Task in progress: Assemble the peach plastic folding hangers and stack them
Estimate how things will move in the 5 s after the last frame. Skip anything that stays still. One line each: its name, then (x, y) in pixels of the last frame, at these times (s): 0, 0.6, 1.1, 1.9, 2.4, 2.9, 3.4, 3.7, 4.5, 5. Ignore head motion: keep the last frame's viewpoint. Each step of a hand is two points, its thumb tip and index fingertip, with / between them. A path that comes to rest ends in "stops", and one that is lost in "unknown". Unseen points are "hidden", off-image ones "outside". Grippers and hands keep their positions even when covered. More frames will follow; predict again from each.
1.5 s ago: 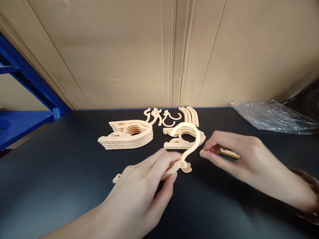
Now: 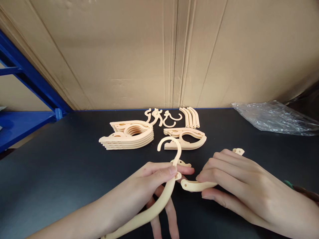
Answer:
peach hanger arm with hook: (165, 195) (171, 202) (170, 203) (185, 197) (170, 186) (171, 200) (171, 204) (172, 201) (164, 189) (195, 204)
peach curved hanger arm: (212, 182) (222, 177) (225, 183) (229, 172) (220, 173) (224, 172) (231, 183) (230, 187) (210, 170) (207, 149)
left hand: (183, 163)/(198, 175) (191, 180)/(206, 207) (192, 175)/(202, 195) (199, 203)/(197, 217) (182, 163)/(189, 180) (190, 167)/(195, 201) (202, 181)/(208, 203) (194, 179)/(203, 196) (184, 197)/(179, 210) (187, 209)/(190, 200)
right hand: (205, 188)/(208, 193) (212, 184)/(200, 185) (212, 196)/(196, 191) (211, 176)/(211, 177) (204, 181)/(202, 177) (210, 182)/(203, 182) (232, 200)/(202, 194) (211, 191)/(200, 190) (211, 182)/(205, 178) (212, 169)/(212, 176)

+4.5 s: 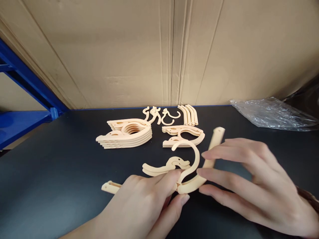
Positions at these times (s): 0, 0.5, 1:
peach hanger arm with hook: (162, 186) (192, 201) (192, 183)
peach curved hanger arm: (208, 166) (204, 145) (194, 156)
left hand: (182, 194)/(177, 207) (185, 205)/(188, 196) (179, 177)/(185, 173)
right hand: (209, 179)/(203, 175) (210, 166)/(209, 172) (198, 187)/(195, 184)

